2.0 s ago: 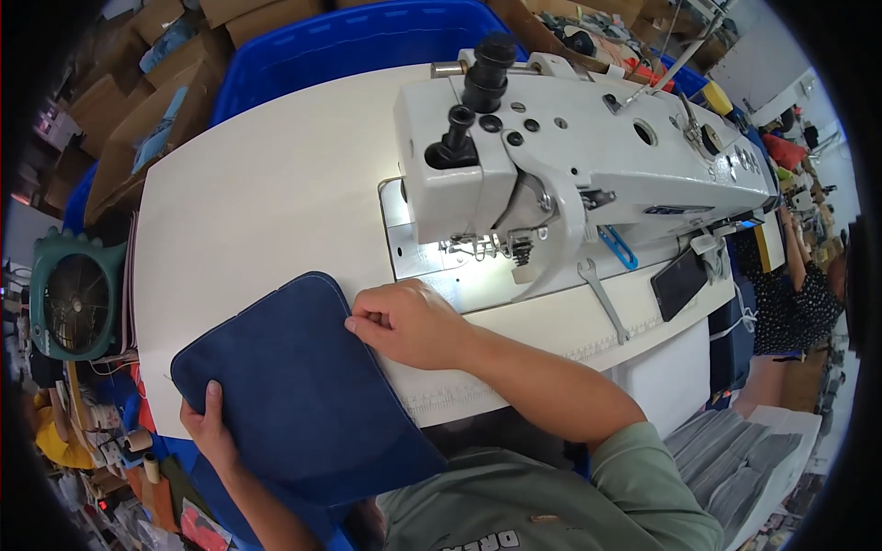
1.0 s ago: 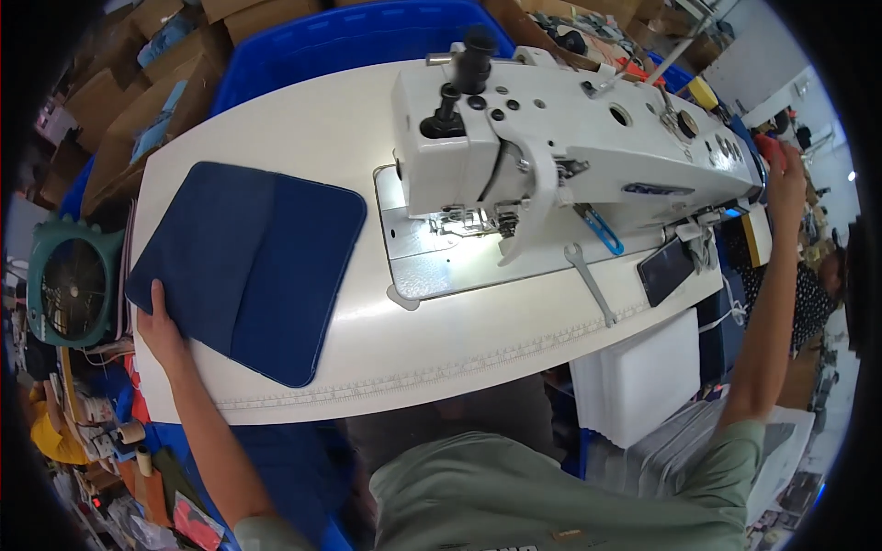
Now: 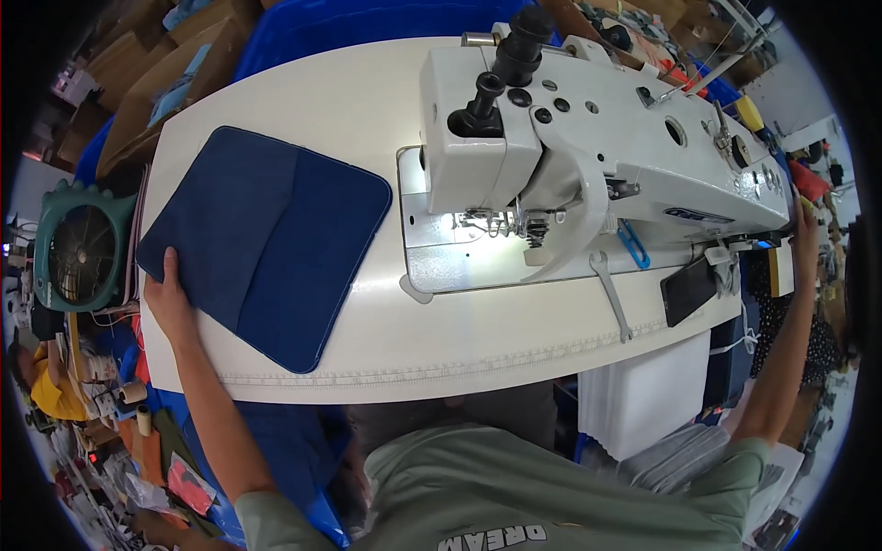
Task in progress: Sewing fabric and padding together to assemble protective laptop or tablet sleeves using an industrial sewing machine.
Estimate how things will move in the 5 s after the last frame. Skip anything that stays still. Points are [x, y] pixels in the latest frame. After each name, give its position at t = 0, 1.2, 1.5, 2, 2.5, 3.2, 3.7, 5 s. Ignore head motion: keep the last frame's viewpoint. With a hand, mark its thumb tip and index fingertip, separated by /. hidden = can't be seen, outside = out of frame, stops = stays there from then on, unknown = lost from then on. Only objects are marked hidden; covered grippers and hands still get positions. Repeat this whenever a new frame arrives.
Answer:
navy sewn laptop sleeve: [269, 241] [292, 236] [287, 239] [283, 233] stops
left hand: [175, 240]/[175, 244] [175, 242]/[176, 247] [167, 246]/[154, 246] [453, 222]/[446, 200] [436, 231]/[430, 220] [442, 234]/[440, 224] [452, 239]/[448, 240] [427, 225]/[421, 225]
right hand: [806, 218]/[806, 205] [801, 217]/[799, 200] [819, 212]/[813, 201] [802, 182]/[793, 179] [803, 183]/[796, 178] [802, 181]/[793, 176] [805, 184]/[794, 182] [812, 219]/[813, 209]

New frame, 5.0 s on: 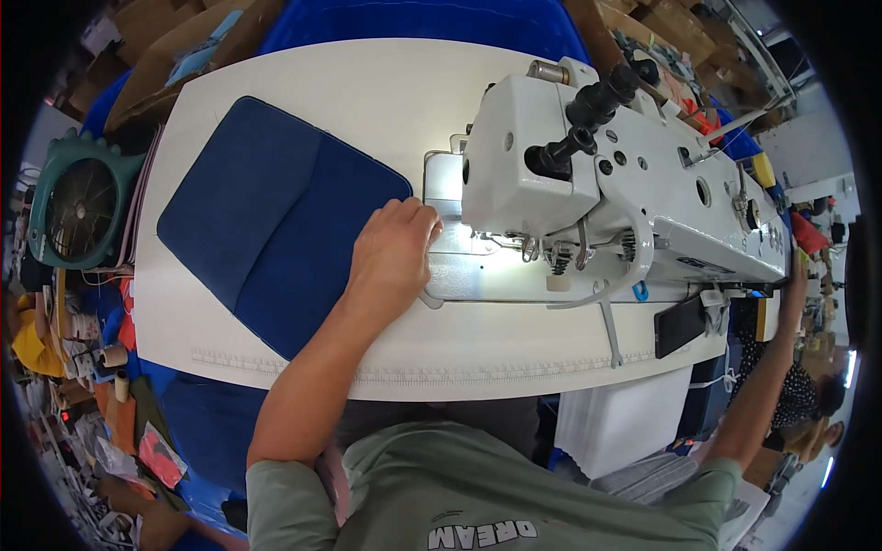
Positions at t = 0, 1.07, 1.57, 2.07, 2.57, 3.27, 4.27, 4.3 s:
navy sewn laptop sleeve: [280, 220] [280, 220] [280, 220] [266, 239] [310, 368] [288, 358] [268, 335] [266, 312]
left hand: [436, 232]/[430, 231] [431, 372]/[435, 359] [375, 417]/[380, 409] [287, 386]/[313, 390] [227, 385]/[231, 364] [206, 399]/[202, 374] [153, 332]/[170, 316] [143, 327]/[160, 310]
right hand: [793, 264]/[795, 255] [799, 313]/[805, 294] [398, 257]/[398, 217] [346, 246]/[368, 219] [422, 435]/[433, 434] [426, 441]/[439, 435] [414, 416]/[416, 420] [415, 413]/[416, 417]

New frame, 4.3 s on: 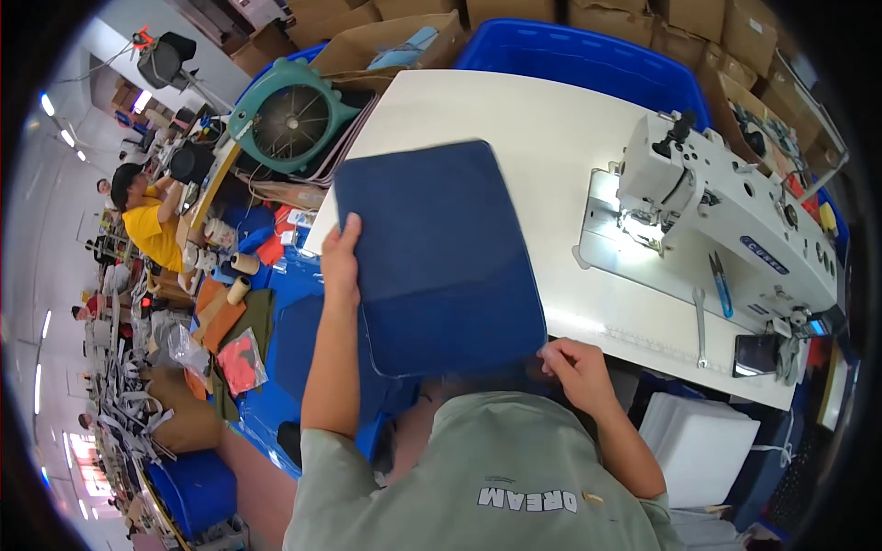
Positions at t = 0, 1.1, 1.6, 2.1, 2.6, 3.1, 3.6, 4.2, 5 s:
navy sewn laptop sleeve: [441, 259] [591, 88] hidden hidden hidden hidden hidden hidden hidden
navy fabric panel: hidden hidden hidden hidden [342, 357] [342, 357] [343, 357] [385, 231] [475, 217]
silver wrench: [700, 326] [700, 326] [700, 326] [701, 322] [708, 306] stops
left hand: [354, 213]/[367, 213] [522, 134]/[528, 123] [603, 257]/[617, 245] [513, 179]/[515, 174] [514, 395]/[521, 385] [377, 350]/[346, 336] [361, 372]/[346, 358] [401, 175]/[399, 181] [412, 154]/[385, 154]
right hand: [546, 353]/[543, 362] [612, 293]/[611, 294] [610, 292]/[611, 292] [703, 337]/[707, 334] [663, 305]/[664, 295] [618, 288]/[616, 284] stops

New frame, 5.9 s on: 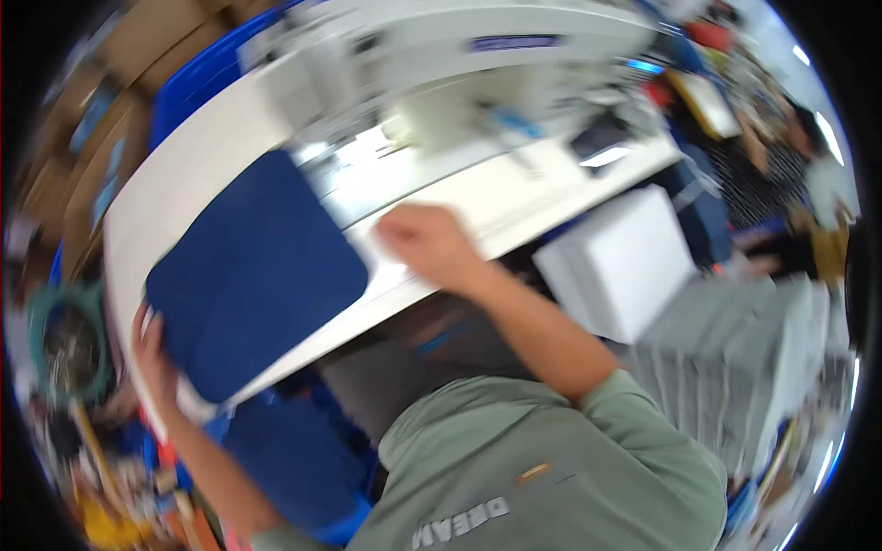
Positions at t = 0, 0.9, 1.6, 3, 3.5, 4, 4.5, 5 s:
navy fabric panel: [255, 275] [252, 292] [278, 245] stops
gray lining panel: hidden [801, 354] [794, 363] [527, 342] [294, 327] [256, 281] [255, 285] [262, 299]
left hand: [157, 321]/[151, 304] [148, 310]/[146, 302] [153, 307]/[147, 300] [365, 318]/[367, 282] [155, 325]/[156, 328] [160, 285]/[152, 290] [155, 293]/[157, 294] [171, 316]/[174, 316]
right hand: [380, 237]/[381, 234] [793, 353]/[793, 354] [782, 368]/[777, 371] [457, 272]/[458, 211] [333, 254]/[331, 242] [288, 226]/[296, 216] [280, 250]/[286, 238] [308, 273]/[311, 263]

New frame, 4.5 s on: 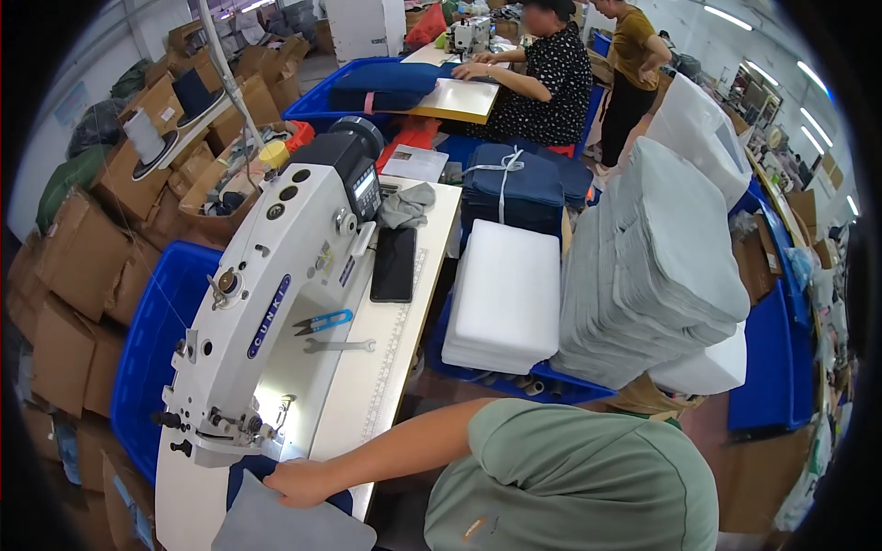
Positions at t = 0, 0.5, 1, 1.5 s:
gray lining panel: [289, 523] [301, 529] [320, 541] [320, 539]
right hand: [284, 497]/[281, 487] [310, 500]/[307, 491] [345, 492]/[335, 492] [369, 495]/[371, 489]

